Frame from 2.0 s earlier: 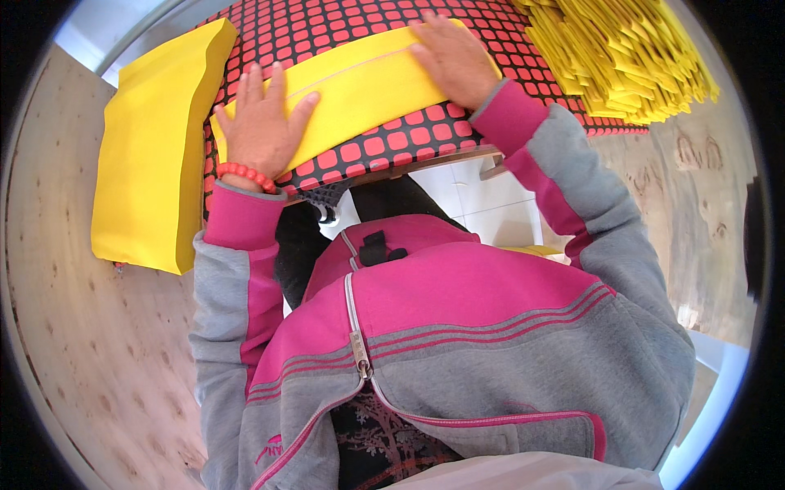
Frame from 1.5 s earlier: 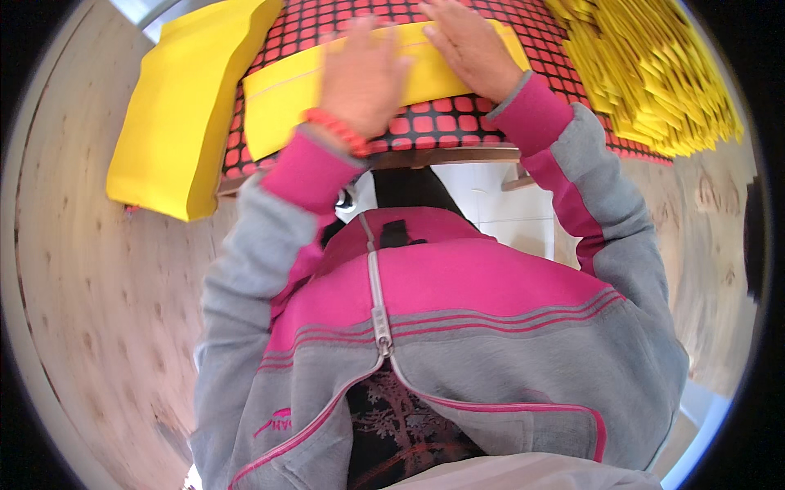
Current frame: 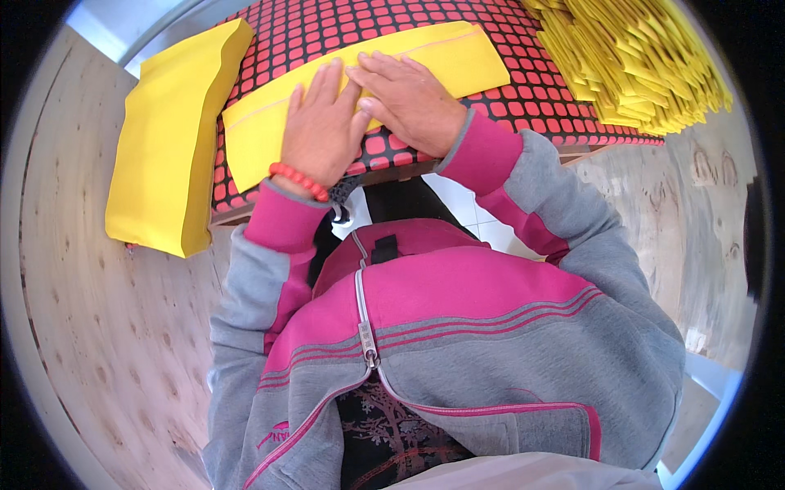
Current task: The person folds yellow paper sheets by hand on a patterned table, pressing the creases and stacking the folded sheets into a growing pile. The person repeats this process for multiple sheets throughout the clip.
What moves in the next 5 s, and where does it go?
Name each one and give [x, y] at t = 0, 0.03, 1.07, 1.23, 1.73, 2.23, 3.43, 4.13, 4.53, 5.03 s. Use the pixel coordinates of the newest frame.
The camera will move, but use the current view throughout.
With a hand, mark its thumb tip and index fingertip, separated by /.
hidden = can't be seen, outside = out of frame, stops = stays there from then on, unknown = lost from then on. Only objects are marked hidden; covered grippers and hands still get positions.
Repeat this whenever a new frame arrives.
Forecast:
folded yellow paper with pink stripe: [362, 76] [360, 78] [367, 83] [371, 89] [371, 161] [382, 105] [350, 55] [355, 62] [358, 61] [357, 69]
left hand: [361, 109]/[344, 69] [354, 111]/[337, 72] [278, 164]/[264, 127] [343, 213]/[362, 192] [359, 168]/[377, 149] [356, 107]/[370, 72] [320, 83]/[319, 83] [354, 103]/[331, 58] [362, 115]/[337, 69] [342, 161]/[331, 100]
right hand: [386, 96]/[372, 69] [389, 93]/[376, 66] [457, 33]/[453, 18] [467, 37]/[470, 25] [479, 143]/[474, 158] outside [388, 25]/[377, 34] [352, 23]/[340, 10] [322, 43]/[310, 26] outside

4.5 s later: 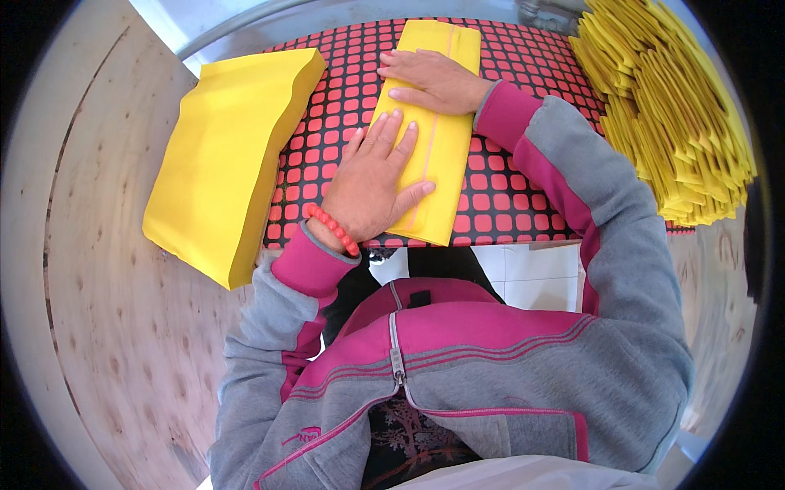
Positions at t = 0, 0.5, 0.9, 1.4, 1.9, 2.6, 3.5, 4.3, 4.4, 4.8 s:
folded yellow paper with pink stripe: [429, 122] [426, 129] [419, 123] [413, 180] [449, 186] [479, 194] [517, 173] hidden hidden hidden
left hand: [427, 183]/[409, 128] [400, 226]/[400, 163] [374, 292]/[366, 245] [358, 257]/[385, 253] [447, 279]/[462, 259] [500, 274]/[496, 281] [418, 249]/[429, 260] [394, 262]/[397, 265] stops
right hand: [394, 93]/[383, 70] [416, 41]/[408, 24] [426, 20]/[432, 13] [438, 34]/[431, 29] [488, 324]/[466, 300] [519, 273]/[513, 247] [569, 252]/[568, 237] unknown

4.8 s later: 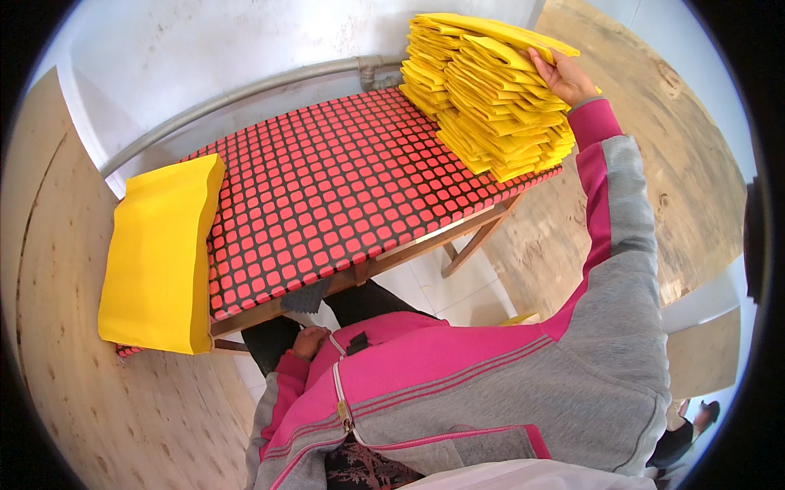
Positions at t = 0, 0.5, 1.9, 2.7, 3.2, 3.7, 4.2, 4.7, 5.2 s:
left hand: [326, 330]/[329, 333] [323, 330]/[328, 333] [281, 362]/[290, 359] [252, 378]/[257, 373] [157, 347]/[159, 328] [167, 356]/[170, 341] [172, 358]/[173, 342] [180, 351]/[176, 341] [171, 340]/[168, 336]
right hand: [543, 45]/[532, 44] [569, 63]/[547, 68] [314, 289]/[310, 282] [332, 320]/[329, 312] [200, 343]/[184, 344] [200, 333]/[183, 331] [195, 329]/[186, 327] stops

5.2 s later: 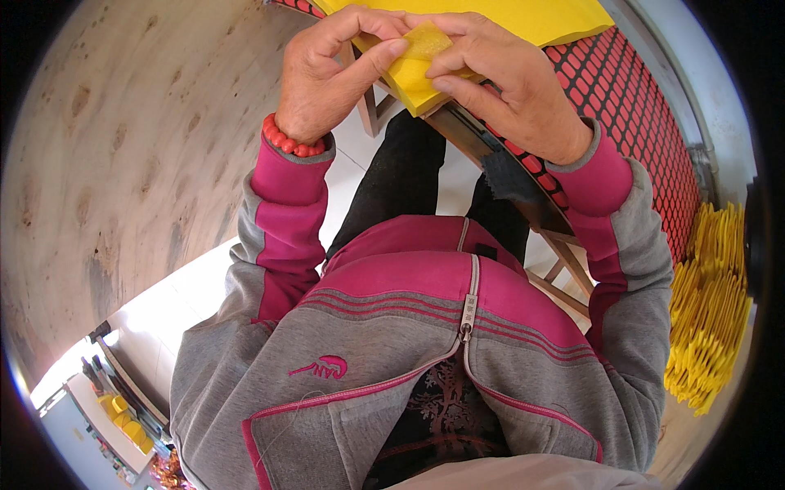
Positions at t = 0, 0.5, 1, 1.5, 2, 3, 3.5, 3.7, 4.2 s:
left hand: [385, 48]/[389, 40] [391, 56]/[400, 45] [386, 47]/[394, 37] [386, 56]/[397, 43] [385, 47]/[392, 37] [381, 62]/[394, 50] [391, 50]/[398, 46] [403, 52]/[403, 43] [391, 22]/[378, 13]
right hand: [443, 77]/[448, 65] [443, 75]/[458, 61] [440, 86]/[448, 71] [437, 77]/[452, 60] [441, 84]/[450, 68] [436, 75]/[456, 61] [451, 58]/[459, 49] [513, 70]/[508, 46] [510, 200]/[514, 194]

